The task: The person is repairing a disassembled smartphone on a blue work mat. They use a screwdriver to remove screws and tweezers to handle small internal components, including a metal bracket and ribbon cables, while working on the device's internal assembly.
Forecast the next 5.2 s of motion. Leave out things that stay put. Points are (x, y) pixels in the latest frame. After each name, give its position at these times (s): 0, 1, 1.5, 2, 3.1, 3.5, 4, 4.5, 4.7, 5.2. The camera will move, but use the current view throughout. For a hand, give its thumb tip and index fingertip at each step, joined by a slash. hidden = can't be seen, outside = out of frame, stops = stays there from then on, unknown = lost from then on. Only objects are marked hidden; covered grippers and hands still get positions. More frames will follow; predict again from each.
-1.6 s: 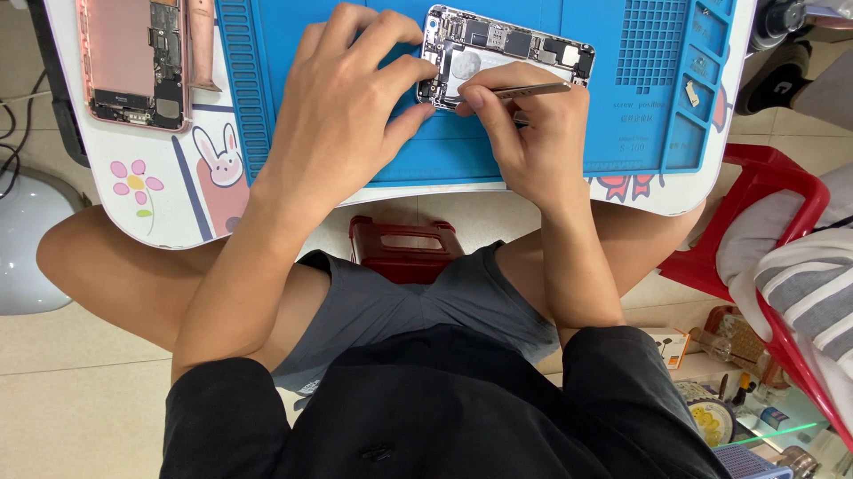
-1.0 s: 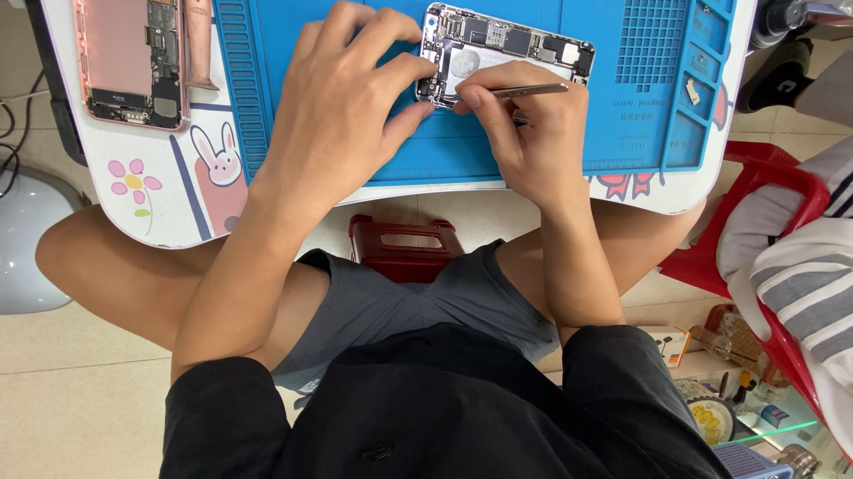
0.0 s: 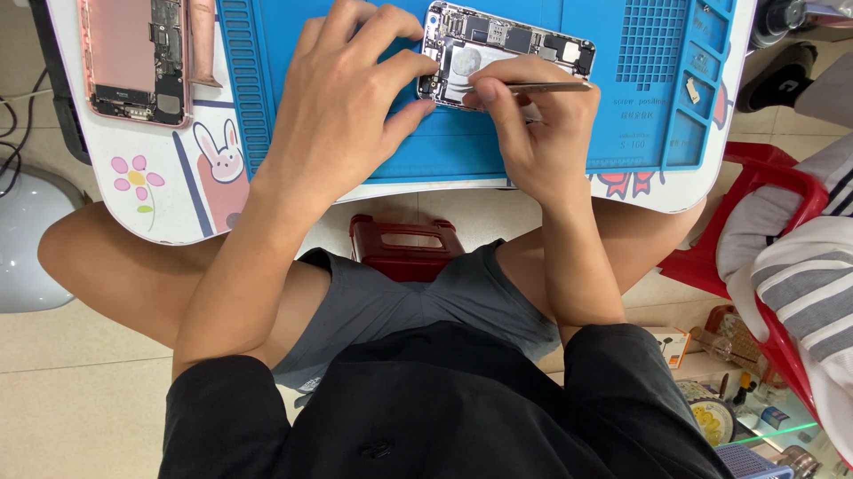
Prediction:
metal tweezers: (530, 87) (621, 36) stops
small blue screwdriver: hidden hidden hidden hidden (495, 51) (479, 57) (480, 50) (476, 53) (477, 51) (496, 51)
left hand: (433, 100)/(425, 67) (435, 98)/(427, 66) (437, 93)/(432, 64) (433, 96)/(423, 67) (440, 101)/(448, 66) (437, 97)/(445, 70) (434, 94)/(437, 63) (435, 94)/(439, 60) (434, 95)/(440, 62) (441, 95)/(436, 69)
right hand: (490, 76)/(477, 81) outside unknown

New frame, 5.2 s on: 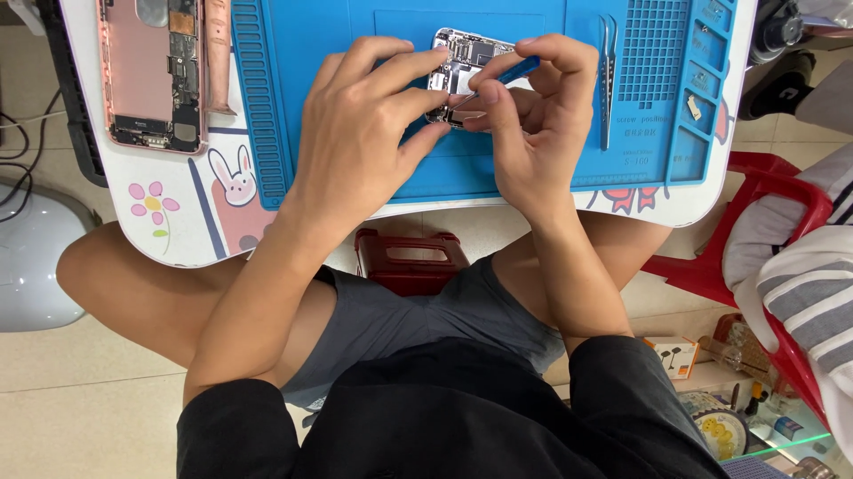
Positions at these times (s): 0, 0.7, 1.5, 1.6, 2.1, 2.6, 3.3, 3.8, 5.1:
small blue screwdriver: (501, 80) (532, 86) (526, 94) (523, 94) (501, 100) (499, 99) (546, 105) (553, 116) (535, 118)
left hand: (448, 119)/(442, 96) (465, 90)/(458, 108) (471, 92)/(468, 102) (465, 94)/(466, 100) (463, 91)/(472, 94) (468, 101)/(460, 100) (476, 93)/(458, 108) (473, 106)/(460, 111) (471, 105)/(457, 108)
right hand: (489, 79)/(524, 52) (521, 85)/(565, 66) (504, 89)/(557, 78) (501, 89)/(553, 79) (514, 88)/(547, 85) (512, 83)/(533, 87) (536, 110)/(541, 103) (557, 119)/(537, 111) (532, 117)/(515, 111)

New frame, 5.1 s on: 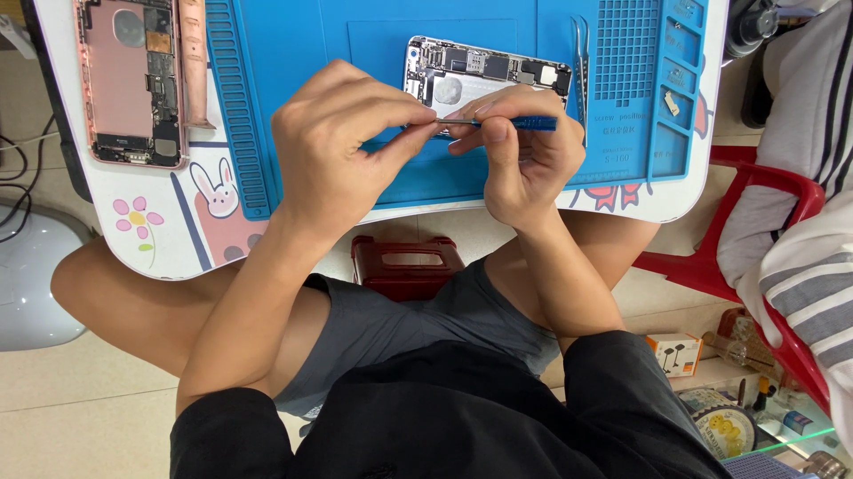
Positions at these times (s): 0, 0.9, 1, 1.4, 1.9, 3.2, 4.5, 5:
small blue screwdriver: (504, 122) (502, 123) (502, 123) (503, 121) (470, 105) (443, 111) (417, 110) (420, 113)
left hand: (442, 111)/(428, 116) (442, 111)/(427, 118) (442, 112)/(427, 119) (446, 115)/(420, 97) (418, 128)/(410, 102) (422, 122)/(414, 108) (419, 126)/(410, 111) (417, 123)/(407, 116)
right hand: (499, 121)/(486, 116) (495, 122)/(484, 116) (496, 122)/(484, 116) (496, 120)/(485, 113) (453, 100)/(448, 103) (420, 105)/(421, 109) (430, 102)/(400, 82) (415, 94)/(412, 85)

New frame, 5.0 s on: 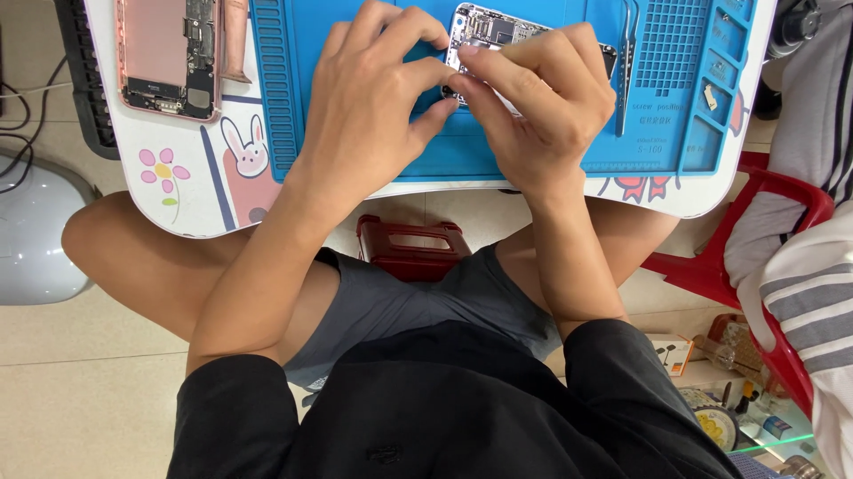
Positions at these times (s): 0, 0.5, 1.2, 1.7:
left hand: (455, 94)/(447, 85) (460, 96)/(455, 84) (459, 97)/(459, 84) (457, 97)/(461, 66)
right hand: (466, 59)/(465, 50) (487, 63)/(472, 56) (472, 74)/(476, 57) (472, 67)/(488, 58)

